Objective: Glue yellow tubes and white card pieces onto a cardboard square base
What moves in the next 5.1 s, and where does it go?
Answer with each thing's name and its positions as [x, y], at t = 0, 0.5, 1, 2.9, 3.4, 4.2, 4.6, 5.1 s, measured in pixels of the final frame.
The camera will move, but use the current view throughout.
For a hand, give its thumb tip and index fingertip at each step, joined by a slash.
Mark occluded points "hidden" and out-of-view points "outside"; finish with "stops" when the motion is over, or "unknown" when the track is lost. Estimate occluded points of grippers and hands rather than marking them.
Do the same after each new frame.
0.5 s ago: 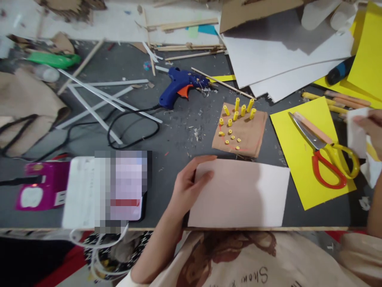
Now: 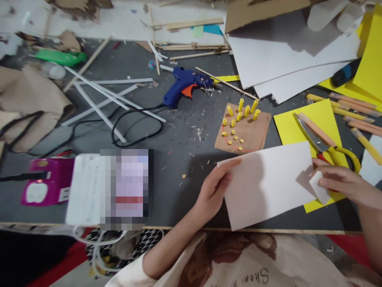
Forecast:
large white card sheet: [269, 183] [313, 152] [370, 111] stops
white card strip: [319, 187] [304, 178] [287, 168] [235, 181] [233, 175] [236, 181] [240, 173] [243, 175]
blue and black utility knife: [346, 73] [346, 73] [346, 73] [310, 151] [287, 160] [296, 178] [290, 173] [283, 166]
left hand: [231, 173]/[240, 162] [221, 170]/[219, 149] [223, 164]/[220, 145] [234, 183]/[238, 170] [235, 207]/[246, 189] [212, 199]/[221, 193] [238, 198]/[245, 183] [247, 206]/[253, 185]

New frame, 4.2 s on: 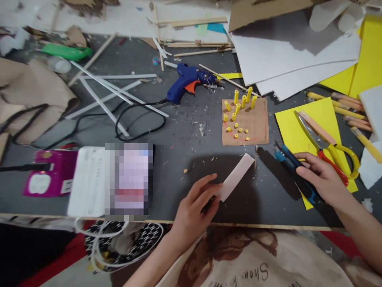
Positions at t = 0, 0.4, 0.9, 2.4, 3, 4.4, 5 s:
white card strip: [237, 177] [241, 170] [244, 171] hidden [248, 175] stops
blue and black utility knife: [297, 173] [291, 168] [284, 160] [260, 170] [277, 166] [269, 158] [268, 159]
left hand: [213, 195]/[222, 188] [238, 194]/[245, 179] [247, 202]/[253, 181] [251, 160]/[257, 157] [230, 183]/[238, 168] [245, 200]/[253, 183] [245, 200]/[252, 182]
right hand: [291, 168]/[291, 163] [293, 179]/[284, 158] [287, 169]/[282, 164] [251, 163]/[245, 162] [271, 158]/[270, 166] [274, 163]/[279, 161] [273, 163]/[281, 162]

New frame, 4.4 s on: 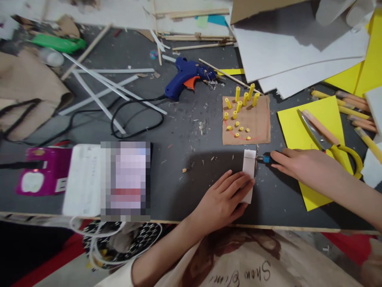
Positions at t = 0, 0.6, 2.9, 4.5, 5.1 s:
blue and black utility knife: [272, 159] [270, 160] [282, 159] [297, 159] [274, 164]
left hand: [245, 201]/[254, 183] [245, 201]/[253, 182] [253, 201]/[256, 181] [255, 201]/[257, 181] [248, 197]/[254, 180]
right hand: [275, 163]/[280, 162] [274, 163]/[283, 163] [292, 163]/[294, 162] [298, 162]/[293, 155] [282, 168]/[281, 164]

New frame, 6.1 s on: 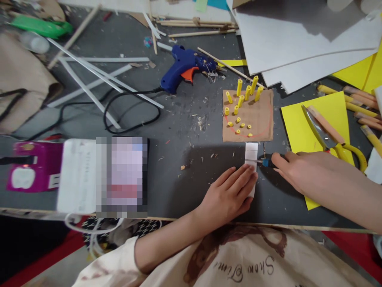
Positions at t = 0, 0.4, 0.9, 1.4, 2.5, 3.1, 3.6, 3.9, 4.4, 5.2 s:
white card strip: [251, 168] [251, 168] [251, 168] [251, 168] [250, 175] [251, 175] [250, 176] [251, 185] stops
blue and black utility knife: [269, 161] [269, 162] [275, 163] [291, 164] [325, 141] stops
small white card square: hidden hidden hidden hidden hidden hidden hidden hidden [253, 161] [267, 148]
small white card rectangle: hidden hidden hidden hidden hidden hidden hidden [253, 149] [241, 144] [244, 154]
left hand: [251, 195]/[256, 176] [252, 192]/[256, 174] [252, 192]/[256, 174] [251, 191]/[255, 175] [245, 163]/[249, 148] [246, 155]/[248, 148] [247, 153]/[247, 151] [242, 151]/[246, 151] [234, 147]/[241, 141] [235, 155]/[245, 150]
right hand: [286, 164]/[283, 163] [302, 166]/[286, 168] [297, 167]/[291, 167] [308, 167]/[303, 169] [265, 155]/[261, 152] [259, 152]/[255, 149] [258, 151]/[256, 151] [258, 154]/[255, 149] [251, 166]/[249, 158] [262, 150]/[264, 147]

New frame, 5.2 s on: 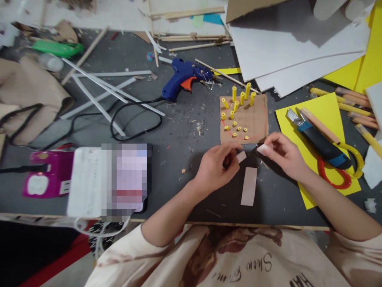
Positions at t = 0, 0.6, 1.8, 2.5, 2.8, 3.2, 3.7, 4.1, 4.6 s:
blue hot glue gun: [183, 76] [183, 76] [163, 77] [170, 82] [167, 83] [162, 81] [161, 98] [189, 121] [209, 132]
small white card square: [264, 149] [268, 144] [268, 140] [220, 61] [223, 66] [227, 8] [282, 71] [262, 128] [256, 132]
long yellow paper strip: [227, 72] [227, 72] [227, 72] [217, 80] [211, 79] [181, 39] [189, 87] stops
left hand: [233, 158]/[242, 152] [200, 100]/[187, 81] [178, 97]/[173, 92] [184, 101]/[175, 93] [182, 101]/[172, 92] [182, 102]/[168, 94] [185, 115]/[177, 112] [210, 134]/[192, 121] [219, 140]/[214, 135]
right hand: [259, 151]/[261, 149] [263, 151]/[264, 139] [267, 145]/[265, 133] [216, 67]/[215, 70] [218, 62]/[217, 67] [230, 4]/[227, 7] [274, 71]/[279, 61] [259, 136]/[263, 121] [256, 140]/[254, 126]

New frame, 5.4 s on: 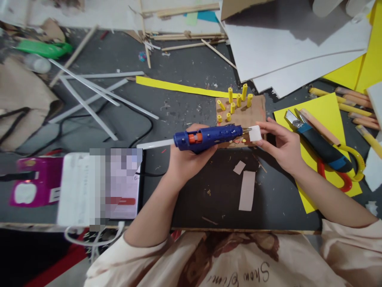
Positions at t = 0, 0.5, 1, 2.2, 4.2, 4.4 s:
blue hot glue gun: [207, 137] [212, 144] [210, 144] [187, 132] [176, 127] [173, 124]
left hand: [214, 142]/[213, 136] [219, 146]/[216, 143] [219, 147]/[216, 143] [203, 136]/[194, 123] [198, 132]/[187, 136] [197, 130]/[186, 133]
right hand: [254, 142]/[253, 125] [255, 139]/[255, 123] [254, 141]/[254, 125] [257, 140]/[249, 134] [257, 113]/[255, 111] [251, 104]/[248, 101]

